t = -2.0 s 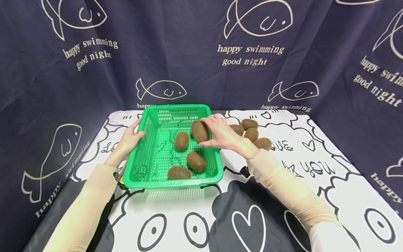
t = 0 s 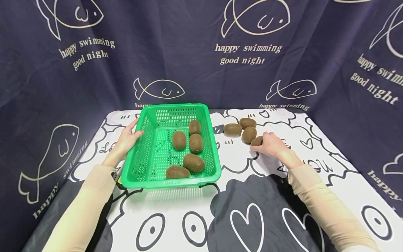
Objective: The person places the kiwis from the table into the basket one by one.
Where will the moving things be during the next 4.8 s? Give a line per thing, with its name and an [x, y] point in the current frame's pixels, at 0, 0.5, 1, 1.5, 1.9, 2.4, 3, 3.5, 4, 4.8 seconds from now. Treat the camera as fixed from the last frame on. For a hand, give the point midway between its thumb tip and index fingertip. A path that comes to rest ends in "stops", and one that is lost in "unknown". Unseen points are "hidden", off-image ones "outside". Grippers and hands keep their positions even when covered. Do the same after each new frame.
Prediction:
brown kiwi: [258, 142] [259, 137] [252, 127] [247, 125] [241, 124] [231, 123] [219, 122] [210, 124] [196, 130] [154, 167]
right hand: [262, 145] [264, 137] [257, 127] [250, 124] [243, 123] [233, 122] [222, 122] [211, 124] [199, 130] [203, 123]

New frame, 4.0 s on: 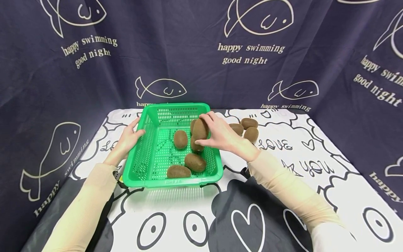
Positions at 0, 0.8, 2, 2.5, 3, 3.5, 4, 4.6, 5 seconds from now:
brown kiwi: [200, 130] [157, 168] stops
brown kiwi: [251, 134] [251, 134] [249, 134] [250, 135] [250, 135] [250, 135] [249, 130] [246, 123] [243, 123]
right hand: [201, 130] [205, 123] [251, 132] [253, 134] [254, 136] [254, 135] [253, 130] [249, 122] [247, 122]

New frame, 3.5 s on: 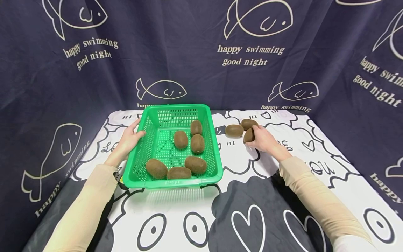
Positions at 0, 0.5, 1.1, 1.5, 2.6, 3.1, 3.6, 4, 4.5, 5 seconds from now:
brown kiwi: [249, 136] [248, 131] [245, 124] [243, 124] [226, 122] [211, 126] [200, 133] [165, 154] stops
right hand: [254, 136] [253, 131] [249, 123] [247, 123] [229, 121] [212, 126] [198, 135] [207, 123] [233, 127] [234, 130]

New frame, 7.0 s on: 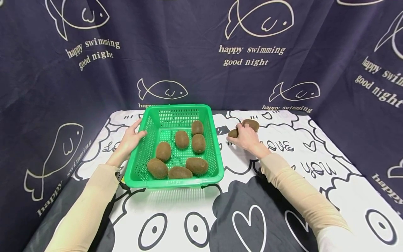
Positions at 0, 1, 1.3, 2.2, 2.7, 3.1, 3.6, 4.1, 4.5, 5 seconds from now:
brown kiwi: [234, 134] [236, 126] [236, 124] [226, 122] [217, 125] [206, 130] [197, 137] [178, 152] stops
right hand: [236, 133] [238, 125] [238, 122] [228, 121] [217, 124] [206, 130] [196, 136] [227, 116] [250, 120] [249, 123]

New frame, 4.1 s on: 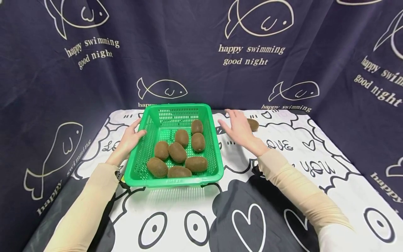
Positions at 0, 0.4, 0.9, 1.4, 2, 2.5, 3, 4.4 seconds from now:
brown kiwi: [252, 125] [248, 123] [247, 123] [248, 125] [250, 126] [250, 127] [249, 122] [238, 118]
right hand: [227, 115] [250, 120] [249, 122] [250, 124] [253, 125] [252, 126] [251, 121] [239, 118]

